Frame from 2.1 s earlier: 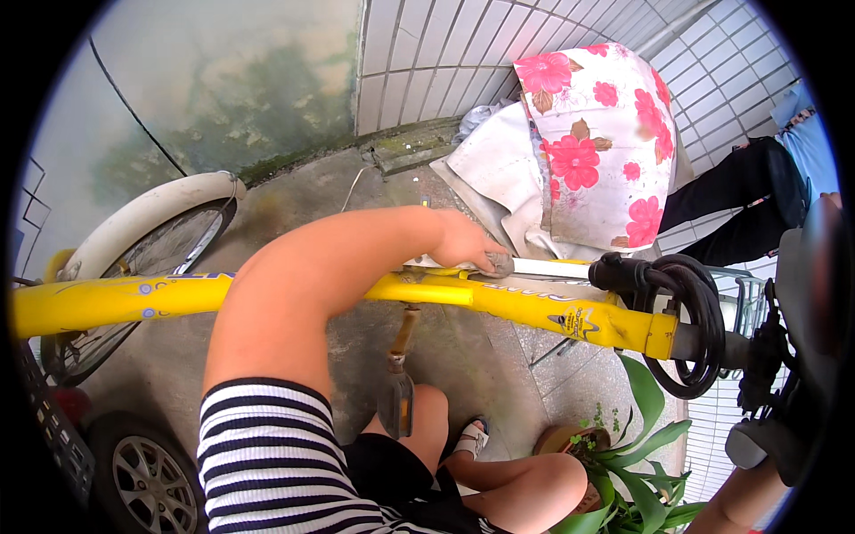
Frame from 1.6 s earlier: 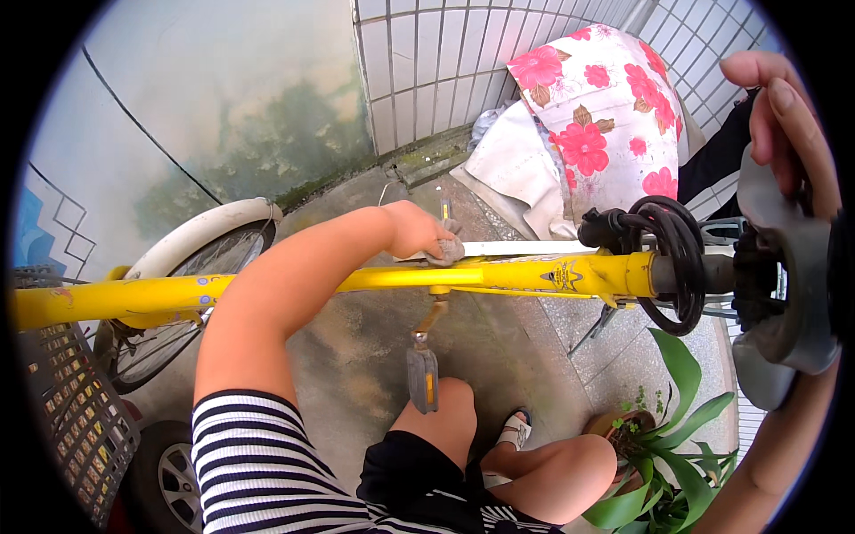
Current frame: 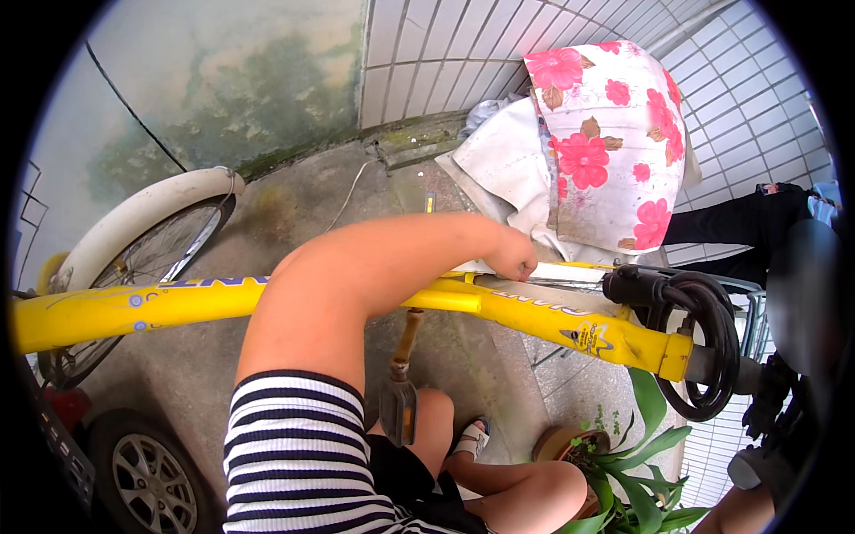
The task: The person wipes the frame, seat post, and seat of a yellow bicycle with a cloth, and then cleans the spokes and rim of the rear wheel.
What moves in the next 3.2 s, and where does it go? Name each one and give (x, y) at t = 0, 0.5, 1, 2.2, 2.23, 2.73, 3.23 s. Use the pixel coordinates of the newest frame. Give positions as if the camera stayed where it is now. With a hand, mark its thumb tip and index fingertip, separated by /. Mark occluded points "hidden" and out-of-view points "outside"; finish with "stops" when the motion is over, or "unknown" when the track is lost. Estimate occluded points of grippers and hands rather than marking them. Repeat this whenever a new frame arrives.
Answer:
grey cleaning cloth: (522, 270) (481, 266) (483, 261) hidden hidden hidden (467, 261)
left hand: (517, 282)/(517, 281) (470, 277)/(478, 277) (471, 271)/(483, 269) (363, 256)/(363, 246) (362, 257)/(362, 247) (374, 247)/(378, 238) (469, 270)/(478, 264)

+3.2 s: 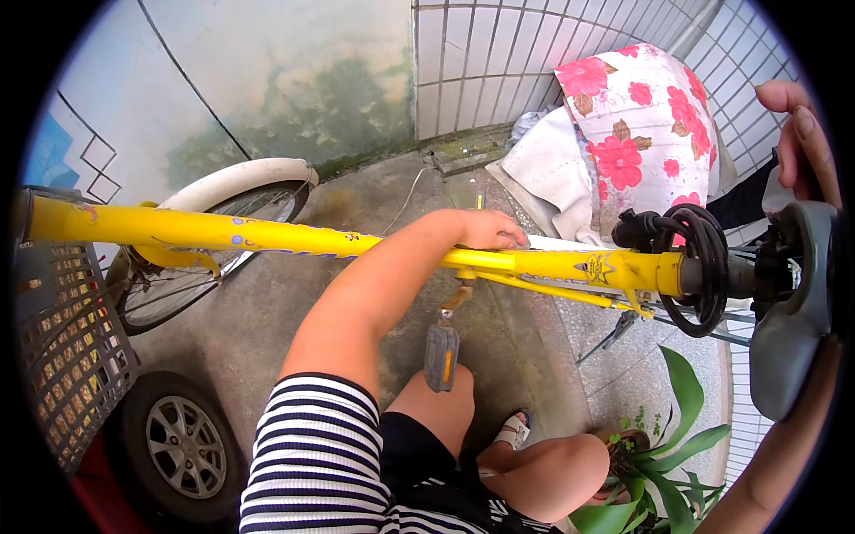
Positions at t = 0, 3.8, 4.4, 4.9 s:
grey cleaning cloth: (509, 240) (382, 307) (513, 186) (507, 232)
left hand: (511, 247)/(519, 244) (385, 310)/(392, 284) (509, 194)/(514, 173) (501, 245)/(524, 227)

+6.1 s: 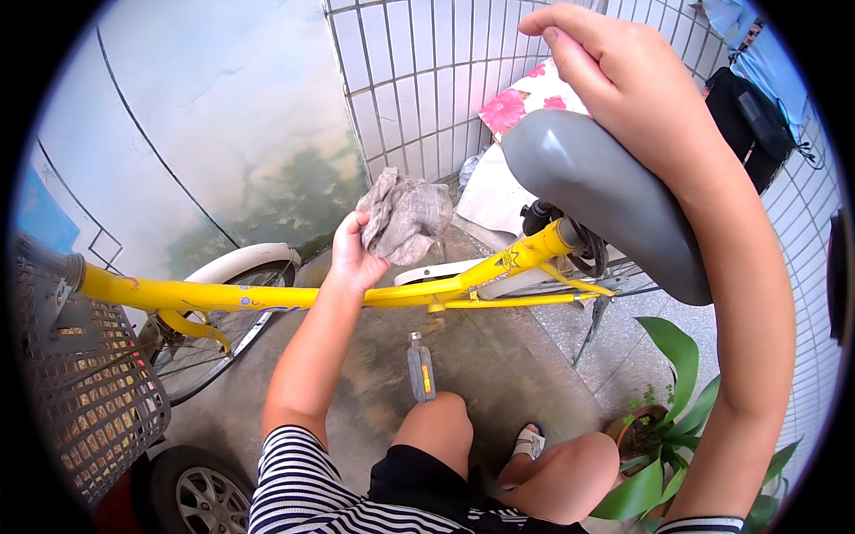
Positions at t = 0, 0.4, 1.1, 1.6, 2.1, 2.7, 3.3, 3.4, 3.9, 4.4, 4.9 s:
grey cleaning cloth: (405, 216) (432, 312) (497, 347) (564, 343) (550, 351) (546, 399) (549, 359) (550, 357) (562, 357) (518, 358) (516, 286)
left hand: (369, 212)/(395, 190) (389, 309)/(418, 280) (469, 332)/(499, 325) (469, 339)/(482, 340) (538, 356)/(541, 347) (526, 364)/(556, 364) (537, 386)/(539, 376) (535, 377)/(535, 366) (528, 389)/(526, 385) (514, 364)/(524, 351) (535, 293)/(530, 282)
right hand: (553, 38)/(537, 35) (577, 64)/(563, 28) (545, 340)/(531, 339) (622, 325)/(605, 316) (592, 325)/(573, 322) (591, 328)/(577, 323) (569, 335)/(559, 332) (581, 330)/(571, 326) (602, 322)/(594, 317) (576, 335)/(583, 320) (578, 316)/(603, 283)

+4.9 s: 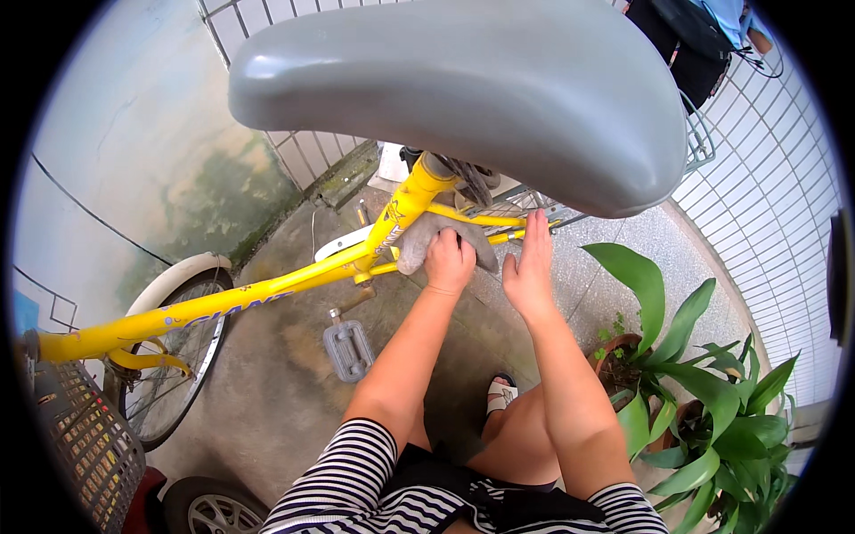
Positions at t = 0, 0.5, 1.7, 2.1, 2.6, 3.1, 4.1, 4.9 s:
grey cleaning cloth: (441, 238) (453, 249) (463, 237) (466, 247) (431, 256) (416, 250) (408, 257) (460, 267)
left hand: (464, 241)/(456, 230) (427, 220)/(426, 218) (465, 242)/(460, 234) (462, 230)/(455, 212) (426, 253)/(407, 239) (413, 243)/(409, 234) (434, 231)/(426, 218) (485, 299)/(489, 276)
right hand: (516, 257)/(536, 216) (507, 259)/(526, 212) (503, 261)/(533, 217) (503, 261)/(531, 216) (498, 262)/(526, 215) (500, 260)/(525, 213) (499, 265)/(527, 214) (515, 259)/(528, 218)

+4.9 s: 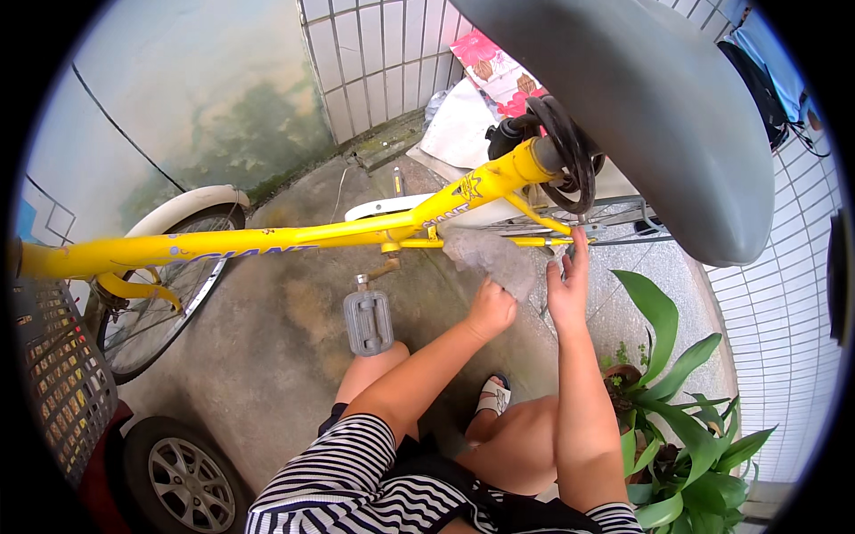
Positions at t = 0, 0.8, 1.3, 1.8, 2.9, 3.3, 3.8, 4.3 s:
grey cleaning cloth: (492, 259) (484, 281) (522, 316) (523, 320) (553, 262) (526, 274) (516, 265) (502, 284)
left hand: (509, 297)/(519, 275) (491, 284)/(473, 243) (490, 290)/(495, 290) (522, 292)/(532, 286) (453, 202)/(454, 179) (472, 203)/(462, 171) (457, 202)/(463, 158) (462, 204)/(474, 161)
right hand: (552, 265)/(575, 229) (498, 315)/(506, 287) (583, 272)/(564, 269) (550, 314)/(528, 303) (569, 244)/(570, 237) (534, 247)/(549, 224) (506, 273)/(530, 242) (494, 240)/(509, 190)

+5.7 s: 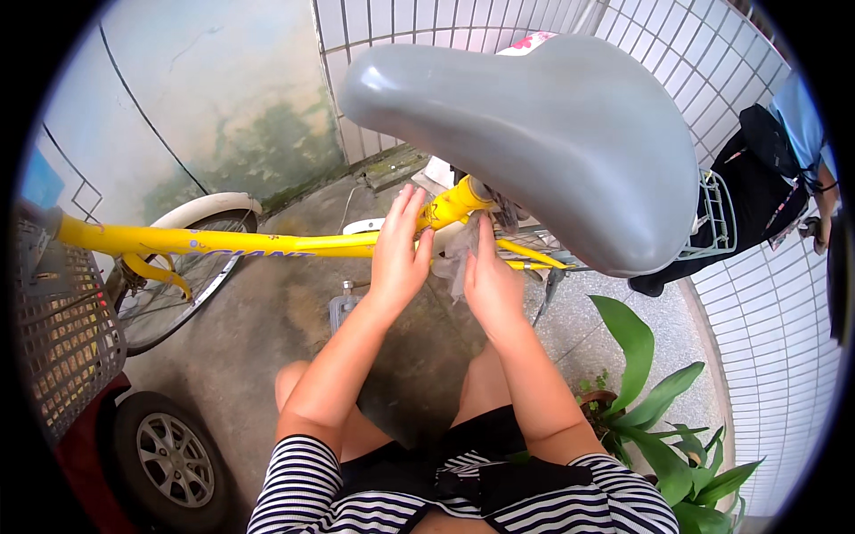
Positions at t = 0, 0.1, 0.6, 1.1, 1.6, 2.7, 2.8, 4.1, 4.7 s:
grey cleaning cloth: (458, 256) (456, 257) (451, 327) (467, 319) (464, 335) (439, 249) (432, 252) (416, 264) (434, 269)
left hand: (426, 231)/(420, 190) (424, 238)/(414, 197) (437, 307)/(446, 301) (448, 299)/(459, 294) (471, 332)/(471, 317) (482, 264)/(472, 232) (476, 265)/(465, 234) (442, 283)/(418, 263) (479, 272)/(442, 256)
right hand: (467, 253)/(486, 215) (468, 257)/(487, 218) (463, 307)/(466, 280) (483, 290)/(479, 278) (499, 281)/(499, 284) (677, 267)/(660, 175) (679, 264)/(660, 177) (688, 250)/(672, 182) (700, 256)/(687, 186)

